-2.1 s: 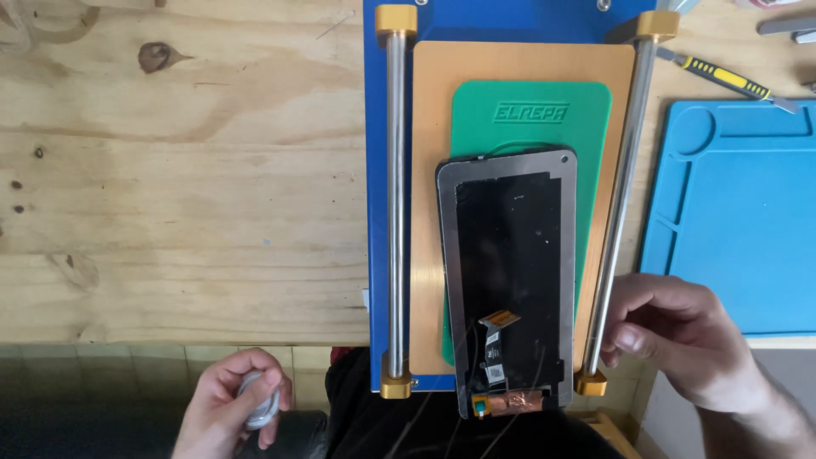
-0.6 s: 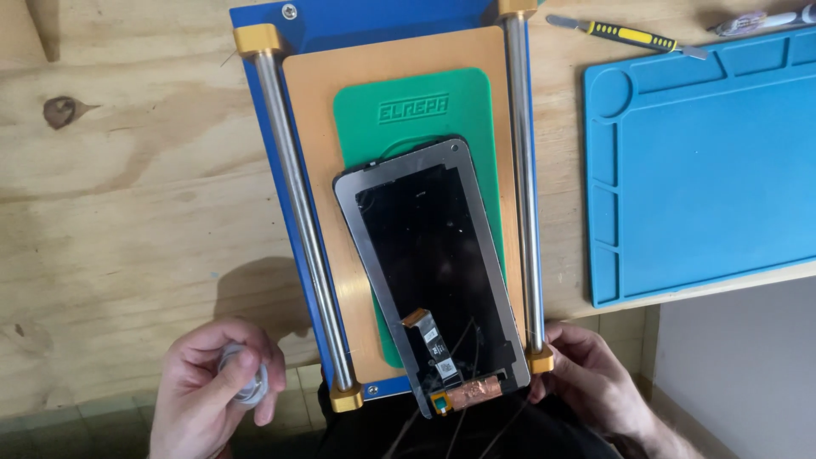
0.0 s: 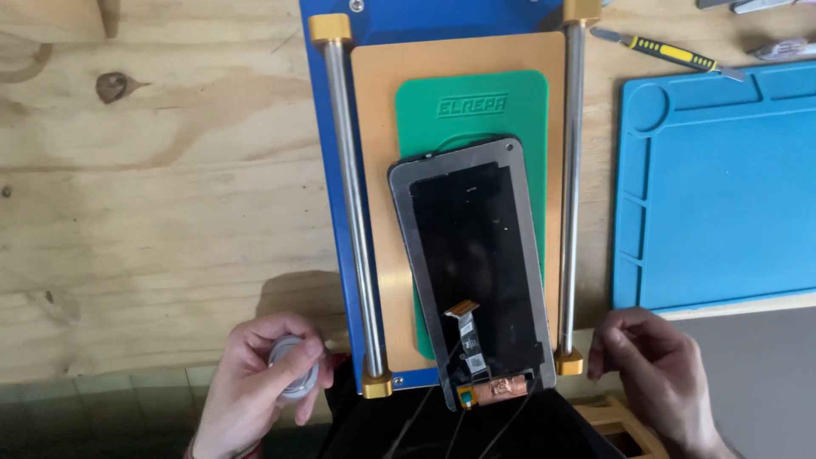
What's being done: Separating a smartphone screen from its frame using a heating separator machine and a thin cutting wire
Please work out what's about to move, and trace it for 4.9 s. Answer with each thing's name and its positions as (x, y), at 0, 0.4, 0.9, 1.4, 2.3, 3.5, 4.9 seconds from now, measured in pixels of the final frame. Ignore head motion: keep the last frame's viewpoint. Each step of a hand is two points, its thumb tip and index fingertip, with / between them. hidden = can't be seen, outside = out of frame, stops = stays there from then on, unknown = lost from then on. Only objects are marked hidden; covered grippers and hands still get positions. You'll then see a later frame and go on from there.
small spool of cutting wire: (294, 366) (290, 379) (281, 399) (273, 399) (213, 387) (253, 304) (293, 287)
yellow and black pry tool: (671, 54) (671, 54) (671, 54) (671, 54) (671, 54) (671, 54) (719, 29)
left hand: (317, 341)/(314, 362) (313, 352)/(315, 372) (306, 371)/(308, 390) (294, 374)/(301, 384) (217, 366)/(230, 378) (291, 328)/(270, 283) (334, 332)/(303, 293)
right hand: (609, 329)/(596, 340) (633, 279)/(622, 288) (623, 255)/(618, 260) (590, 305)/(586, 307) (581, 326)/(575, 337) (618, 282)/(614, 272) (728, 33)/(723, 8)

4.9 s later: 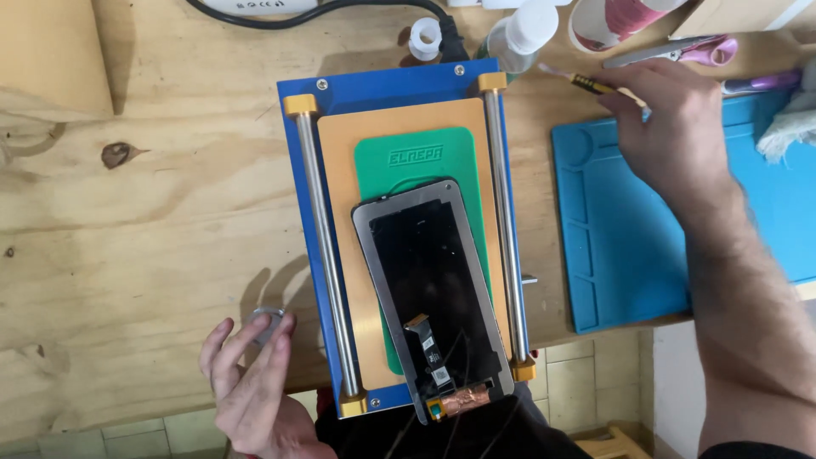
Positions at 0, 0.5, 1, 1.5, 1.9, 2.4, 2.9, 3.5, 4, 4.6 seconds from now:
smartphone screen with flex cable: (431, 300) (431, 300) (431, 300) (417, 305) (401, 307) (405, 304) (402, 305) (402, 305) (402, 305) (396, 315)
yellow and black pry tool: (602, 89) (559, 253) (538, 254) (526, 254) (510, 255) (535, 254) (556, 260) (533, 221) (510, 235) (495, 241)
green silicone mat: (425, 245) (425, 245) (425, 245) (425, 245) (395, 253) (397, 252) (395, 254) (395, 254) (395, 254) (379, 267)
left hand: (306, 365)/(276, 331) (341, 452)/(302, 315) (359, 421)/(301, 309) (361, 416)/(302, 309) (360, 419)/(308, 310) (328, 456)/(310, 310) (326, 454)/(308, 311) (317, 458)/(304, 313) (286, 456)/(264, 295) (249, 437)/(251, 260)
right hand: (608, 92)/(599, 74) (609, 236)/(561, 245) (588, 243)/(540, 241) (562, 249)/(523, 242) (561, 238)/(508, 242) (587, 236)/(536, 243) (606, 255)/(539, 223) (593, 201)/(533, 211) (563, 207)/(510, 224) (545, 215)/(494, 231)

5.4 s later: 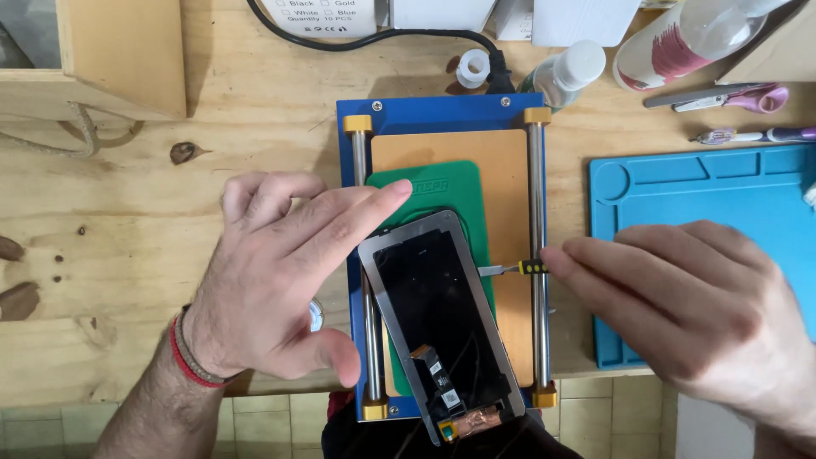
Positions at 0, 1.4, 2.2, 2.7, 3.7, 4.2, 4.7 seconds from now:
smartphone screen with flex cable: (441, 324) (452, 309) (452, 309) (449, 312) (422, 320) (431, 317) (433, 314)
small spool of cutting wire: (312, 316) (296, 308) (283, 301) (282, 309) (238, 244) stops
yellow and black pry tool: (553, 265) (650, 226) (661, 232) stops
green silicone mat: (436, 277) (465, 269) stops
left hand: (355, 385)/(396, 191) (327, 313)/(324, 287) (303, 307)/(289, 270) (303, 328)/(287, 291) outside/(350, 447) (300, 352)/(278, 322) (403, 415)/(403, 420)
right hand: (597, 271)/(556, 253) (654, 242)/(659, 207) (581, 359)/(585, 329) (450, 375)/(444, 365) outside (507, 438)/(477, 373) (508, 444)/(475, 355)

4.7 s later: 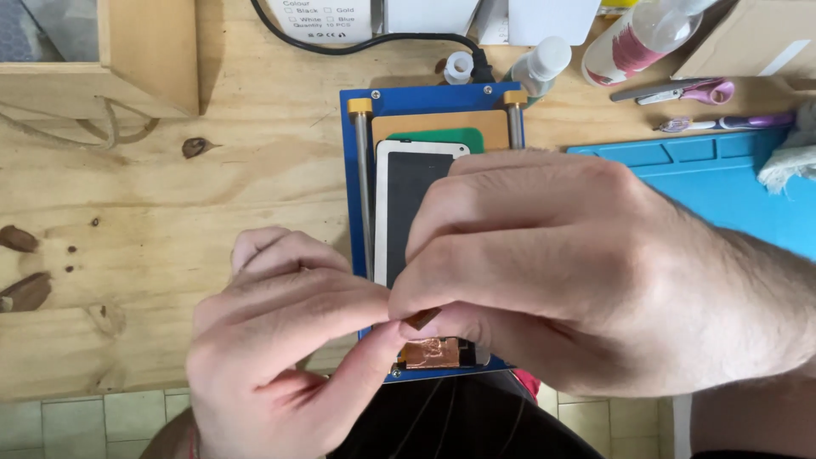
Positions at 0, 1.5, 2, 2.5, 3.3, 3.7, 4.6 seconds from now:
smartphone screen with flex cable: (427, 252) (325, 157) (129, 159) (32, 208) (209, 188) (202, 182) (202, 176)
green silicone mat: (436, 136) (436, 136) (436, 136) (436, 136) (436, 136) (436, 136) (425, 194)
small metal rod wire handle: hidden (736, 113) (312, 8) (205, 75) (309, 116) stops
left hand: (405, 300)/(405, 310) (82, 174)/(110, 162) outside/(56, 262) outside (228, 211)/(226, 213) (210, 204)/(178, 191) (425, 280)/(413, 172)
right hand: (490, 310)/(461, 243) (686, 104)/(683, 104) (344, 34)/(386, 38) (234, 69)/(213, 72) (316, 90)/(307, 99) (416, 93)/(428, 67) (472, 301)/(461, 169)

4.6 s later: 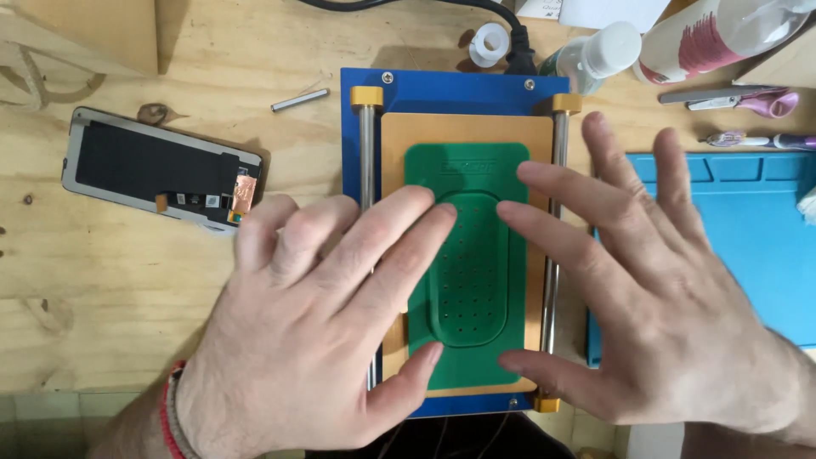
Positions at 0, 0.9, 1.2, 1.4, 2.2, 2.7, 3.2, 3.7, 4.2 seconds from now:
smartphone screen with flex cable: (162, 170) (162, 170) (162, 170) (162, 170) (162, 170) (162, 170) (162, 170) (196, 166) (193, 170)
green silicone mat: (467, 265) (470, 259) (471, 261) (470, 256) (470, 256) (483, 260) stops
left hand: (445, 348)/(442, 210) (449, 330)/(436, 191) (448, 336)/(438, 191) (457, 343)/(443, 191) (455, 339)/(444, 188) outside/(217, 307) (75, 182)/(43, 165) (190, 167)/(70, 170) (171, 170)/(64, 159)
right hand: (496, 365)/(505, 210) (500, 339)/(497, 204) (496, 335)/(489, 202) (498, 331)/(494, 202) (499, 334)/(498, 191) unknown

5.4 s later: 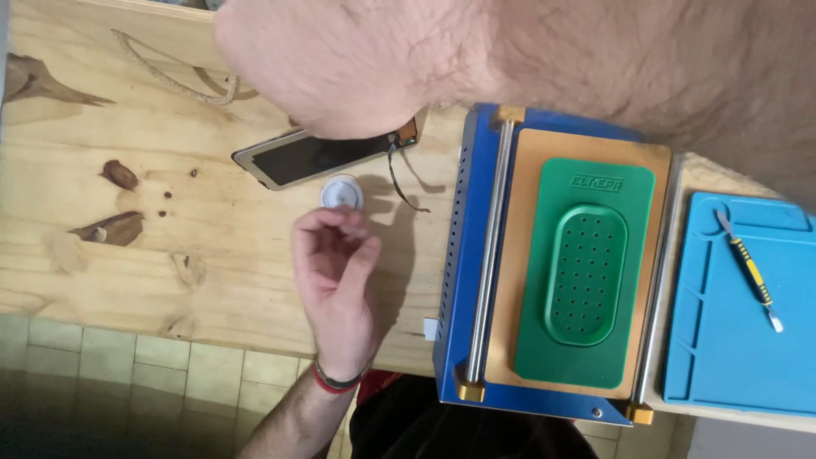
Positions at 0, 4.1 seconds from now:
smartphone screen with flex cable: (326, 153) (634, 214)
small spool of cutting wire: (342, 195) (208, 286)
left hand: (368, 239)/(338, 222) (179, 229)/(228, 200)

